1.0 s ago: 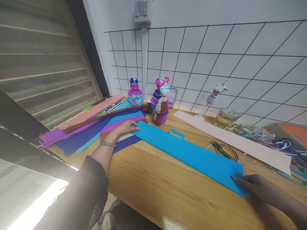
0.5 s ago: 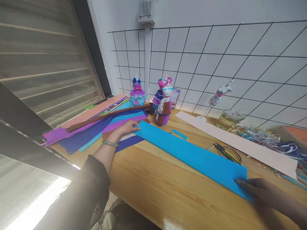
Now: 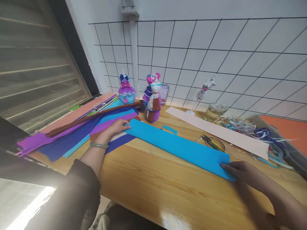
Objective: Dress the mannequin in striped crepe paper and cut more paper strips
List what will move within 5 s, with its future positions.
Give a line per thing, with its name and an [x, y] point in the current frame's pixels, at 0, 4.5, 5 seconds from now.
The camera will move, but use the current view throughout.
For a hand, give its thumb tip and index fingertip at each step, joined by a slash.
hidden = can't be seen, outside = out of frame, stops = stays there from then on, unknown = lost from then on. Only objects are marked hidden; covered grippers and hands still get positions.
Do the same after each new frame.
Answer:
left hand: [132, 128]/[130, 128] [133, 125]/[134, 120] [134, 126]/[134, 121]

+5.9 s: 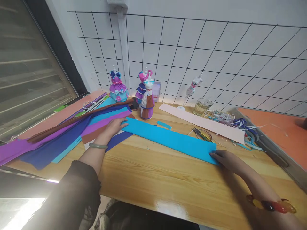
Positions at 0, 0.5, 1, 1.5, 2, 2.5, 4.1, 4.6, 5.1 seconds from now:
left hand: [129, 124]/[128, 120] [128, 124]/[129, 120] [128, 125]/[129, 119] [130, 126]/[136, 121] [145, 148]/[150, 136] [146, 145]/[150, 136] [138, 136]/[138, 126] [135, 133]/[134, 124] unknown
right hand: [210, 153]/[215, 161] [211, 156]/[218, 164] [214, 159]/[213, 149] [200, 154]/[185, 147] [196, 155]/[183, 146] [146, 153]/[150, 141] [204, 181]/[198, 165] unknown

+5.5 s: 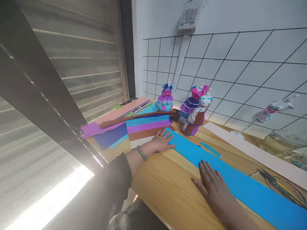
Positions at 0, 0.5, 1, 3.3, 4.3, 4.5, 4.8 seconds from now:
long turquoise crepe paper strip: [216, 168] [218, 169] [211, 166] [225, 171] [218, 166] stops
black and yellow snips: [273, 182] [273, 182] [273, 182] hidden outside outside outside
right hand: [194, 183]/[199, 165] outside/[263, 211] outside unknown

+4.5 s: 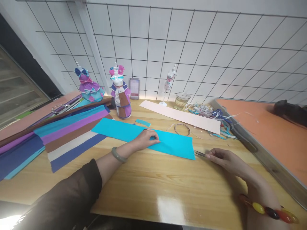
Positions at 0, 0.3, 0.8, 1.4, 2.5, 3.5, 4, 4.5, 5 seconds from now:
black and yellow snips: [204, 155] [204, 158] [205, 159] [206, 160] [202, 161] stops
left hand: [160, 142]/[157, 142] [160, 142]/[158, 142] [160, 142]/[158, 142] [160, 142]/[159, 141] [158, 142]/[164, 144] [168, 158]/[173, 149] [179, 152]/[177, 149] [187, 150]/[184, 148] [186, 149]/[184, 148]
right hand: [205, 157]/[210, 162] [206, 159]/[211, 164] [207, 162]/[213, 165] [208, 162]/[214, 166] [201, 165]/[202, 161] [202, 167]/[203, 162] [200, 166]/[201, 161] stops

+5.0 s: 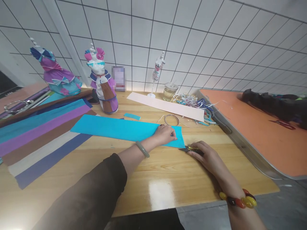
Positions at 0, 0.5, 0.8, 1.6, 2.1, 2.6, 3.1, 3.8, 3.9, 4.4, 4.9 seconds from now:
black and yellow snips: [189, 149] [190, 150] [190, 149] [188, 150] [186, 150] [187, 149] [185, 150] stops
right hand: [189, 153]/[188, 148] [190, 153]/[189, 148] [190, 153]/[190, 148] [188, 152]/[189, 149] [185, 151]/[185, 148] [187, 152]/[188, 149] [184, 152]/[186, 148] stops

